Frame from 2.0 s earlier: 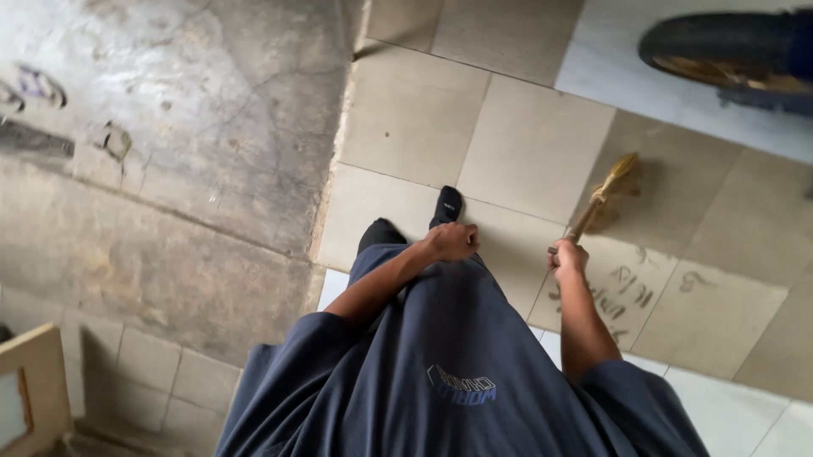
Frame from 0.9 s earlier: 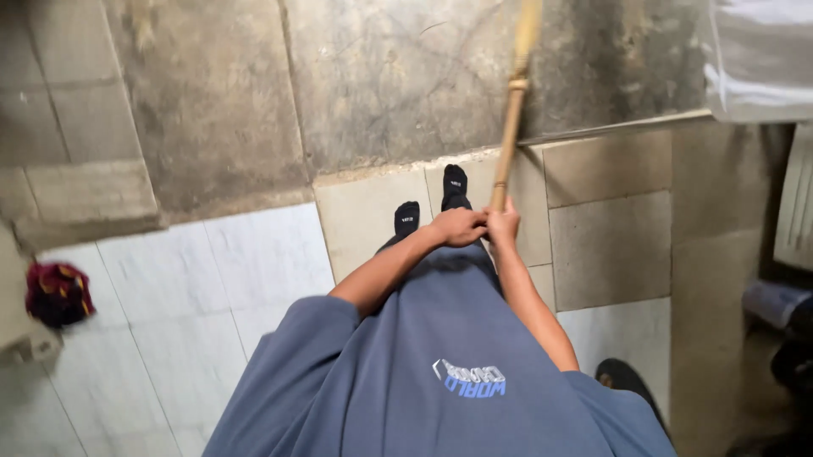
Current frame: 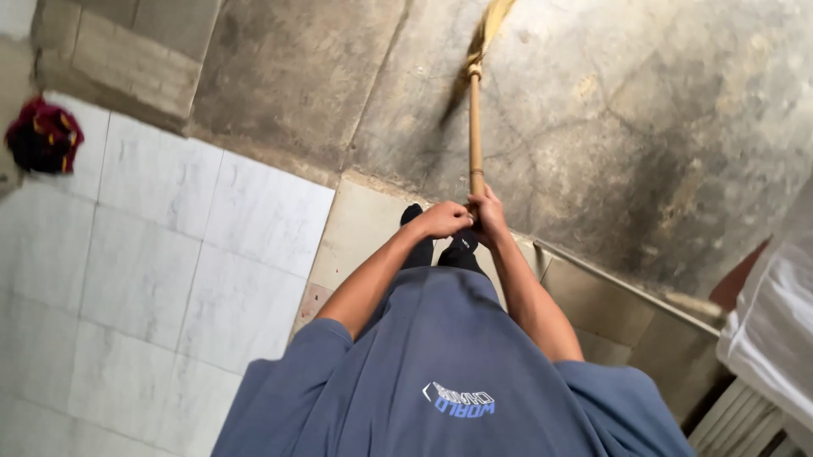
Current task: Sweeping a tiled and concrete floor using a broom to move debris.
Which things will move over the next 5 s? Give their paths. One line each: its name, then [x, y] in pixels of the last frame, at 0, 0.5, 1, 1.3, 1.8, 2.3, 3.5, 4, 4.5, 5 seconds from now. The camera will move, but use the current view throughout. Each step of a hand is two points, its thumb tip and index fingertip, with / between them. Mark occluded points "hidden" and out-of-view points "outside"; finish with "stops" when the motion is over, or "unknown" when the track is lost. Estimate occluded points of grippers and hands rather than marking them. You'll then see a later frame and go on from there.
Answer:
straw broom with wooden handle: [475, 86] [351, 199] [418, 30] [373, 114] [391, 121] [353, 123] outside [442, 133] outside [489, 158]
left hand: [471, 222]/[463, 230] [436, 232]/[433, 246] [442, 189]/[442, 195] [444, 187]/[446, 195] [421, 210]/[424, 221] [423, 208]/[424, 218] [461, 115]/[463, 127] [501, 169]/[505, 180] [572, 105]/[574, 115] [590, 137]/[586, 149]
right hand: [468, 197]/[474, 182] [431, 230]/[429, 228] [458, 109]/[464, 108] [457, 177]/[455, 172] [442, 157]/[445, 158] [436, 189]/[439, 188] [492, 93]/[492, 84] [521, 127]/[512, 131] outside [586, 140]/[569, 139]

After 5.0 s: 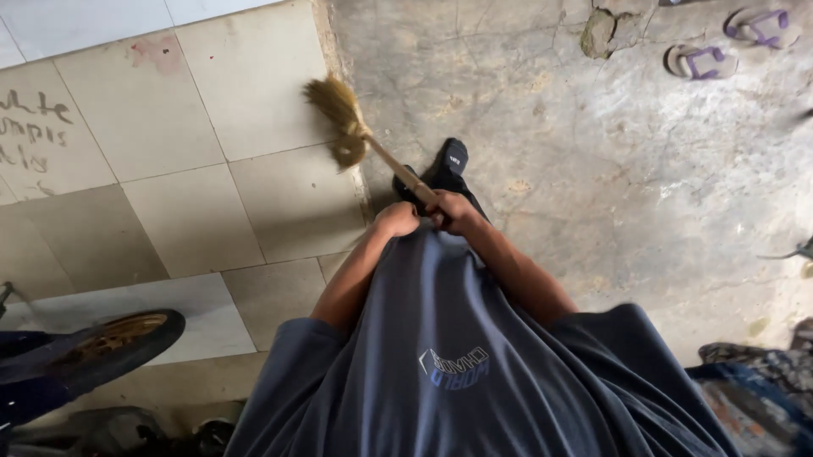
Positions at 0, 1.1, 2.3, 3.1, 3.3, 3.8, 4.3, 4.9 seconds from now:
straw broom with wooden handle: [370, 141] [419, 187] [392, 96] outside outside outside outside [503, 233]
left hand: [420, 216]/[414, 219] [486, 264]/[481, 268] [458, 196]/[448, 202] [547, 48]/[532, 61] [562, 28]/[547, 42] [465, 15]/[450, 27] outside outside
right hand: [429, 214]/[426, 200] [489, 249]/[487, 230] [467, 173]/[464, 161] [713, 22]/[714, 24] [667, 28]/[672, 25] outside [674, 10]/[682, 14] [465, 170]/[460, 185]

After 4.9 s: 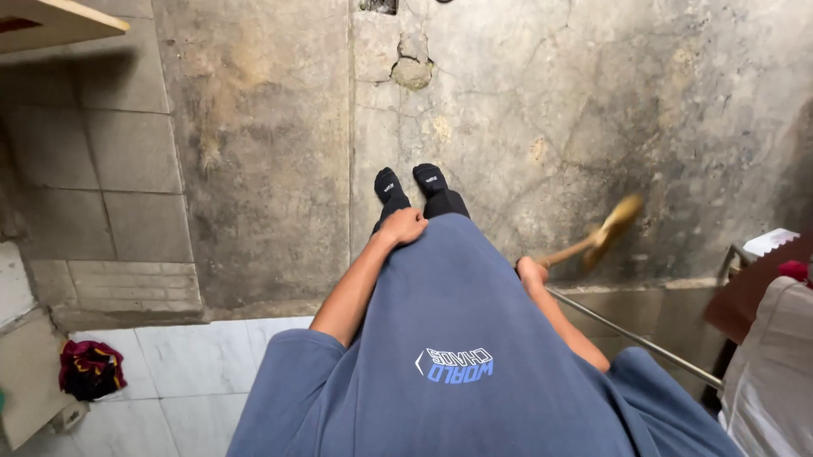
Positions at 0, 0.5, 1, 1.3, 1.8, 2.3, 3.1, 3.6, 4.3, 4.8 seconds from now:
straw broom with wooden handle: [592, 240] [501, 127] outside [625, 49] [458, 4] outside [615, 178] outside [283, 217] [294, 80]
left hand: [427, 223]/[420, 230] [394, 209]/[386, 215] [441, 154]/[429, 160] [472, 136]/[463, 143] [435, 91]/[426, 100] [390, 64]/[380, 73] [457, 67]/[446, 73] [472, 92]/[463, 102] [404, 196]/[407, 204] [372, 204]/[380, 208]
right hand: [522, 262]/[533, 263] [493, 157]/[496, 163] [505, 108]/[504, 101] [551, 193]/[574, 177] [455, 83]/[455, 85] [443, 15]/[441, 3] [557, 190]/[557, 198] [549, 24]/[542, 25] [395, 185]/[390, 184] [377, 90]/[381, 89]

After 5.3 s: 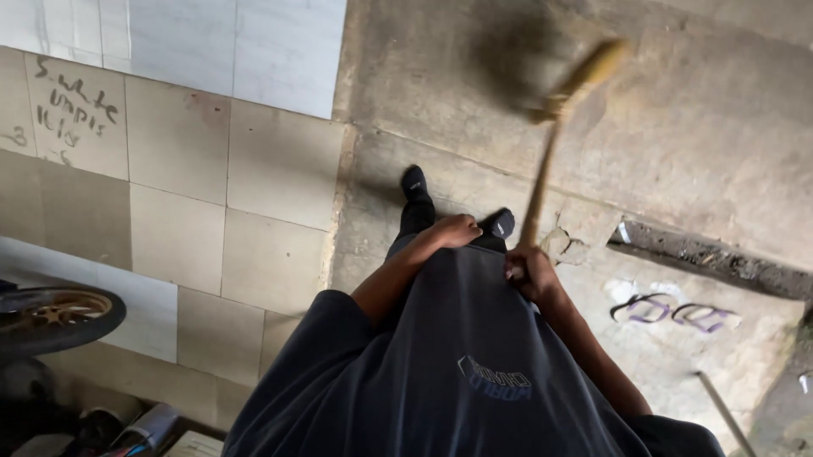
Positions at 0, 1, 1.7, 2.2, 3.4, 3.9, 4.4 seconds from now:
straw broom with wooden handle: [556, 122] [626, 89] outside outside outside outside outside
left hand: [478, 225]/[469, 236] [405, 123]/[402, 130] outside/[348, 4] [441, 12]/[436, 19] outside outside outside
right hand: [508, 251]/[508, 257] [545, 153]/[547, 160] [372, 64]/[379, 45] [449, 59]/[461, 48] outside outside outside

